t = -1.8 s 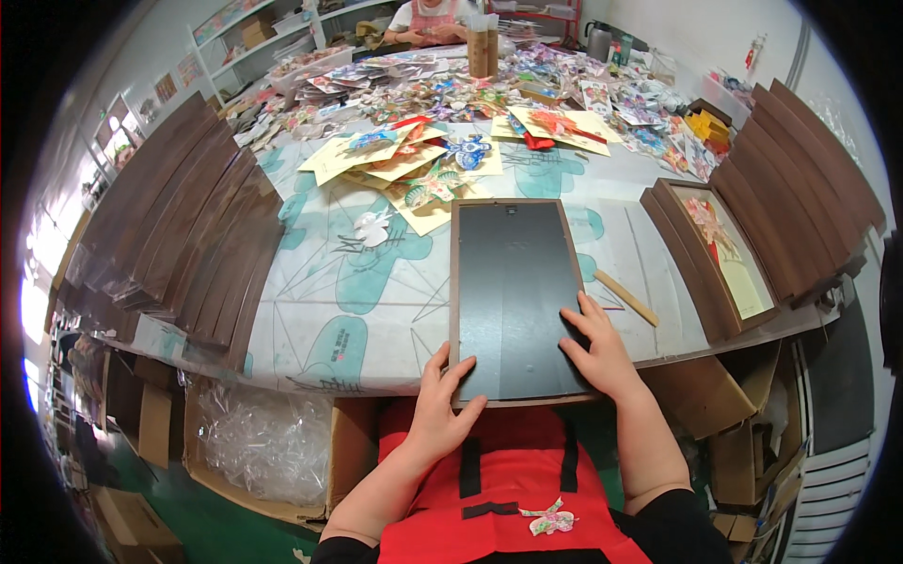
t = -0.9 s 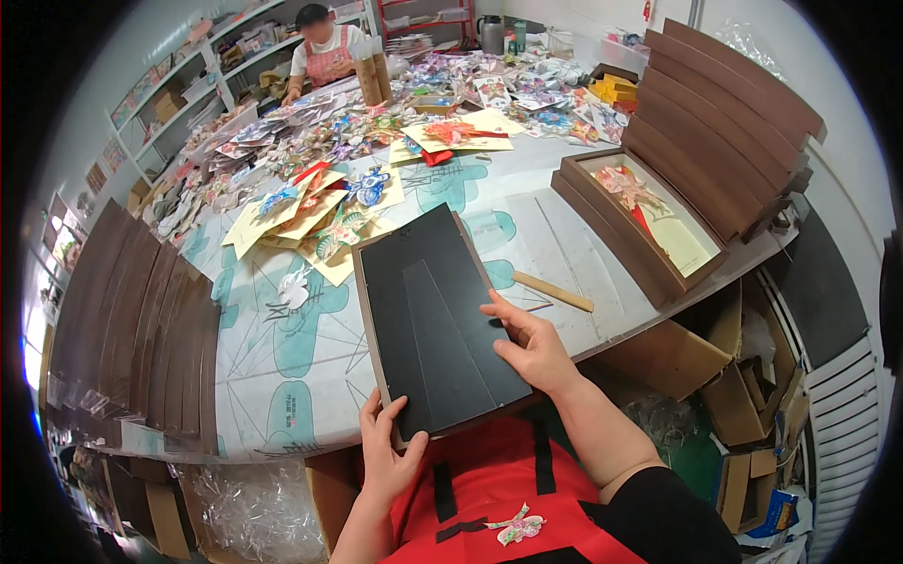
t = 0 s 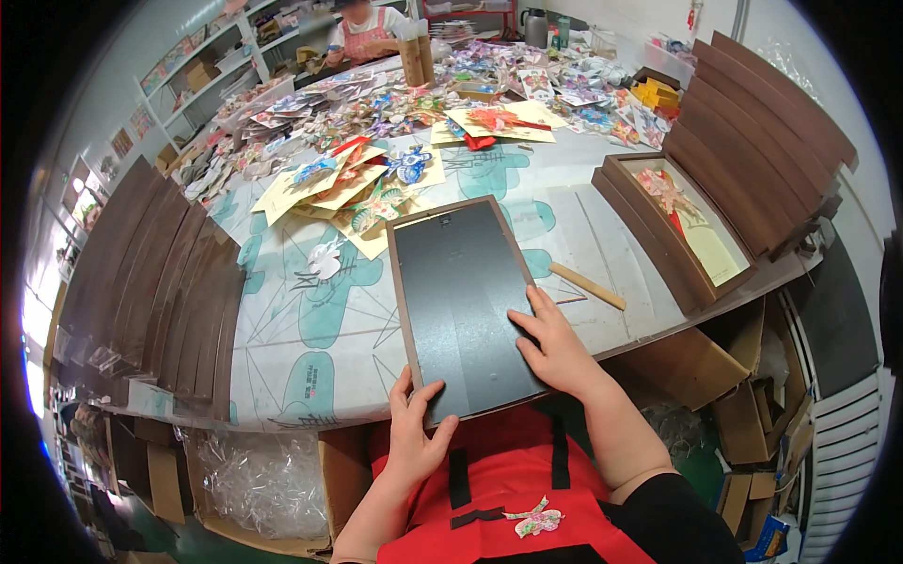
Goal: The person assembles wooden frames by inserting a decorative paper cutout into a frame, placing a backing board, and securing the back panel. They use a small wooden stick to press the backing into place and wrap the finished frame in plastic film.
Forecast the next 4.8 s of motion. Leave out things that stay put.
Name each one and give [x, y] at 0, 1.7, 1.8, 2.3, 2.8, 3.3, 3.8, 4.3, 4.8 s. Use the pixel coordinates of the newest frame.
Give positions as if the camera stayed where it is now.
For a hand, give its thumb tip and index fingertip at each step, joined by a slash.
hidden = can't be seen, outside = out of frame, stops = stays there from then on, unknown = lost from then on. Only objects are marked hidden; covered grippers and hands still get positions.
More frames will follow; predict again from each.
left hand: [455, 418]/[439, 385] [455, 402]/[449, 351] [456, 400]/[455, 348] [444, 397]/[456, 347] [449, 397]/[465, 352] [473, 406]/[474, 367] [475, 375]/[477, 339] [501, 317]/[491, 318] [492, 312]/[483, 315]
right hand: [522, 342]/[516, 311] [532, 375]/[539, 307] [532, 377]/[539, 306] [543, 382]/[541, 363] [557, 334]/[549, 309] [544, 329]/[538, 304] [539, 324]/[537, 308] [529, 270]/[525, 256] [490, 237]/[500, 235]

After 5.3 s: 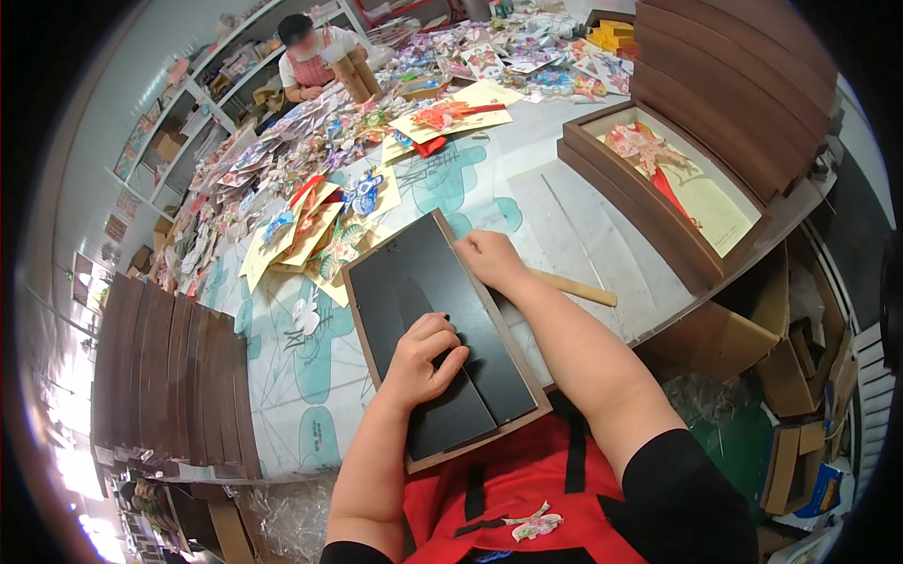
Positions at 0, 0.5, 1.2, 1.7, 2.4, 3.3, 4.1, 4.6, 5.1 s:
brown wooden frame with goldfish artwork: [439, 337] [439, 335] [447, 328] [447, 328] [447, 328] [454, 316] [437, 331] stops
black backing board: [439, 337] [438, 336] [447, 328] [447, 328] [447, 328] [454, 316] [437, 331] stops
flat wooden stick: [573, 288] [573, 288] [464, 224] [395, 245] [379, 283] [452, 249] [460, 257] [405, 409] [414, 407]
left hand: [464, 351]/[455, 350] [468, 342]/[457, 311] [483, 342]/[468, 298] [488, 342]/[471, 297] [486, 339]/[471, 293] [458, 354]/[447, 311] [432, 385]/[378, 350] [436, 407]/[389, 374] [433, 408]/[388, 374]
right hand: [459, 243]/[466, 251] [489, 246]/[490, 238] [480, 219]/[475, 216] [409, 242]/[402, 235] [401, 280]/[385, 272] [453, 239]/[447, 230] [482, 274]/[483, 265] [440, 408]/[419, 392] [451, 406]/[424, 394]

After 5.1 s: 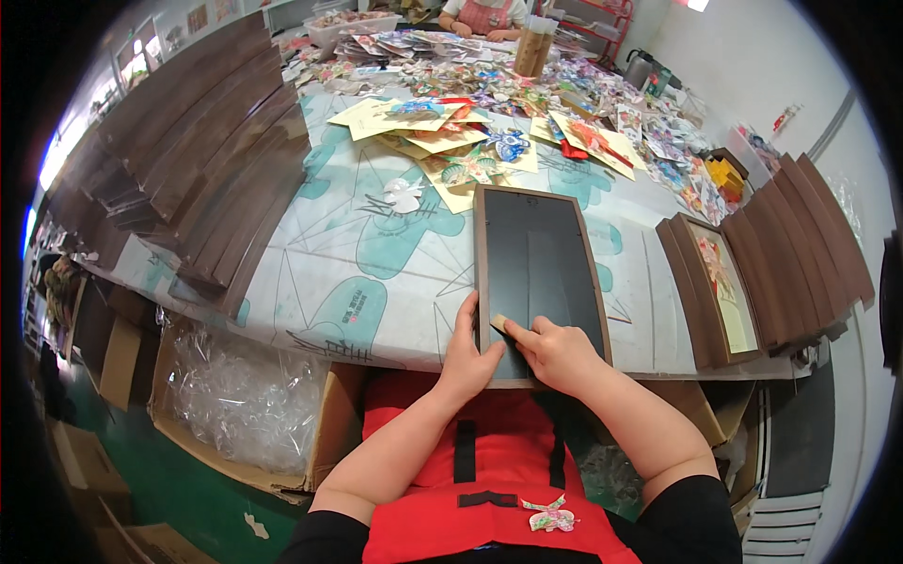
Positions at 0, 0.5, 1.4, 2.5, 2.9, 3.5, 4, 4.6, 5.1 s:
flat wooden stick: [509, 329] [604, 299] [580, 293] [599, 371] [597, 373] [589, 367] [641, 312] stops
left hand: [500, 342]/[474, 292] [501, 344]/[480, 298] [498, 347]/[480, 299] [545, 394]/[553, 344] [545, 394]/[555, 344] [543, 392]/[555, 344] [473, 327]/[462, 290] [480, 325]/[466, 281] [481, 322]/[466, 274]
right hand: [524, 347]/[508, 325] [610, 304]/[603, 296] [581, 314]/[586, 297] [595, 377]/[603, 373] [591, 374]/[604, 378] [586, 369]/[597, 368] [593, 306]/[594, 285] [588, 290]/[585, 268] [585, 297]/[586, 272]

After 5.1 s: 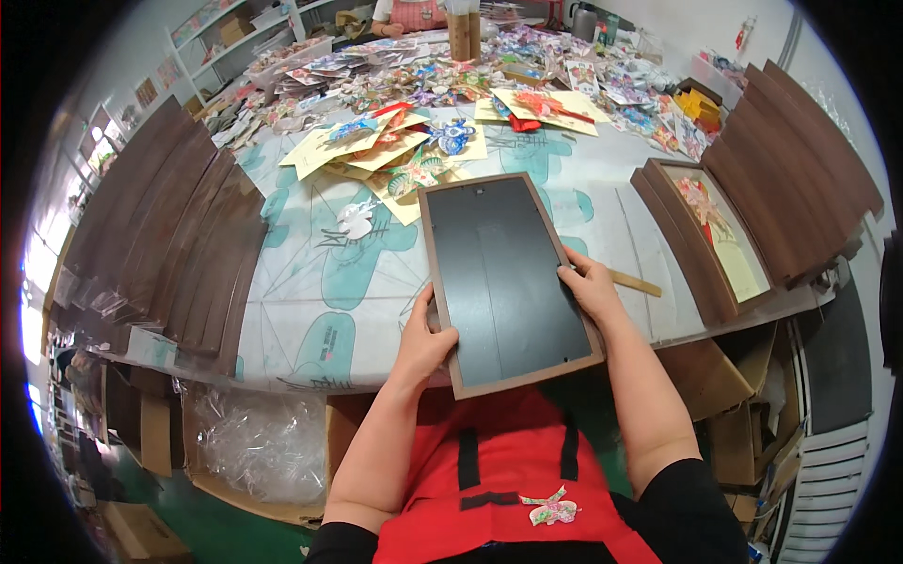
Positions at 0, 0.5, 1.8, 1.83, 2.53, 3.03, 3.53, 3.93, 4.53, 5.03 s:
brown wooden frame with goldfish artwork: [505, 279] [503, 282] [501, 288] [501, 287] [488, 288] [490, 288] [498, 278] [527, 247] [510, 286] [514, 270]
black backing board: [505, 279] [503, 282] [501, 288] [501, 287] [488, 288] [490, 288] [498, 278] [554, 238] hidden hidden
left hand: [451, 331]/[430, 285] [453, 345]/[433, 309] [433, 234]/[422, 220] [433, 234]/[422, 220] [448, 193]/[442, 189] [446, 195]/[436, 185] [432, 392]/[450, 384] [517, 419]/[525, 364] [470, 219]/[412, 178] [485, 264]/[460, 201]
right hand: [559, 278]/[559, 250] [569, 356]/[577, 299] [537, 215]/[533, 208] [537, 215]/[534, 210] [529, 218]/[532, 212] [528, 217]/[532, 210] [510, 247]/[515, 213] [555, 362]/[574, 309] [608, 384]/[599, 331] [621, 372]/[609, 315]

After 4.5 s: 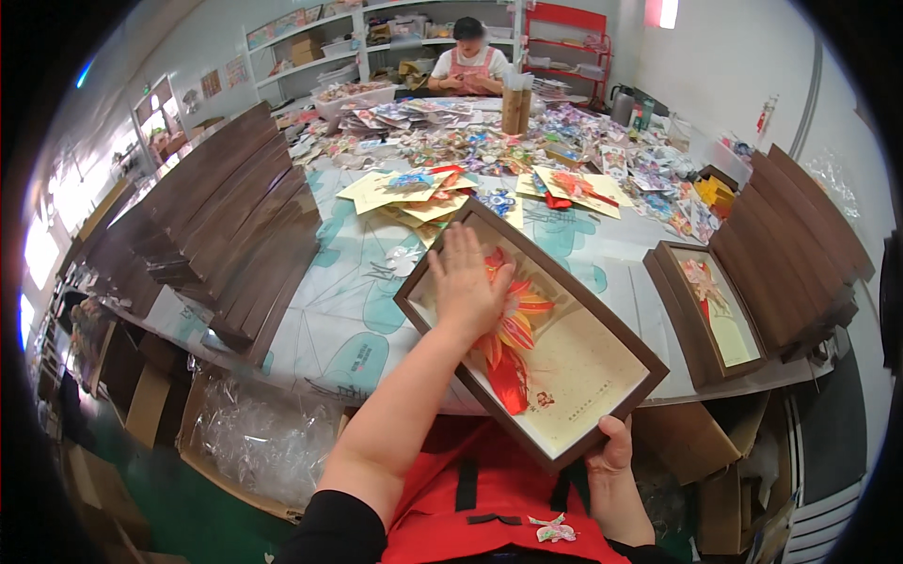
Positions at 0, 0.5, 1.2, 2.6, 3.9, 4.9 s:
brown wooden frame with goldfish artwork: [531, 331] [536, 319] [532, 327] [725, 300] [718, 293] [718, 290]
plastic-wrapped wooden frame: hidden hidden hidden [207, 153] [207, 153] [200, 181]
left hand: [506, 273]/[465, 232] [513, 311]/[501, 257] [493, 276]/[470, 233] [357, 382]/[352, 357] [323, 377]/[315, 354] [211, 214]/[204, 172]
right hand: [602, 419]/[600, 379] [614, 409]/[609, 365] [605, 415]/[600, 372] [771, 339]/[760, 342] [709, 367]/[746, 358] [727, 400]/[747, 391]

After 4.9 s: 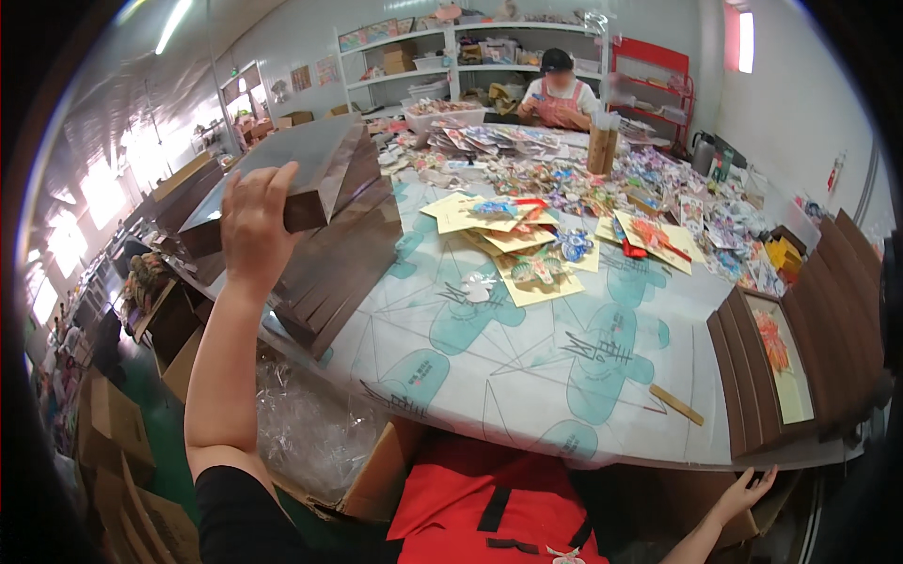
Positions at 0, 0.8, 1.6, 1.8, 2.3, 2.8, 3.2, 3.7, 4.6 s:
flat wooden stick: [677, 405] [677, 405] [677, 405] [671, 401] [704, 393] stops
plastic-wrapped wooden frame: [285, 178] [518, 350] [527, 392] [522, 392] [537, 393] [554, 386] stops
long thin metal rod: [694, 378] [694, 378] [694, 378] [694, 378] [689, 372] [715, 352] [647, 380] [636, 398] [708, 407]
left hand: [292, 211]/[291, 171] [477, 417]/[463, 390] [443, 462]/[436, 433] [438, 455]/[418, 431] [446, 437]/[428, 397] [481, 431]/[471, 380] [483, 442]/[481, 382] unknown
right hand: [757, 471]/[778, 465] [683, 450]/[701, 430] [683, 431]/[697, 417] [685, 419]/[693, 407] [686, 420]/[688, 422] [707, 401]/[701, 405] [584, 402]/[572, 407] [539, 418]/[536, 421] [648, 417]/[642, 420]

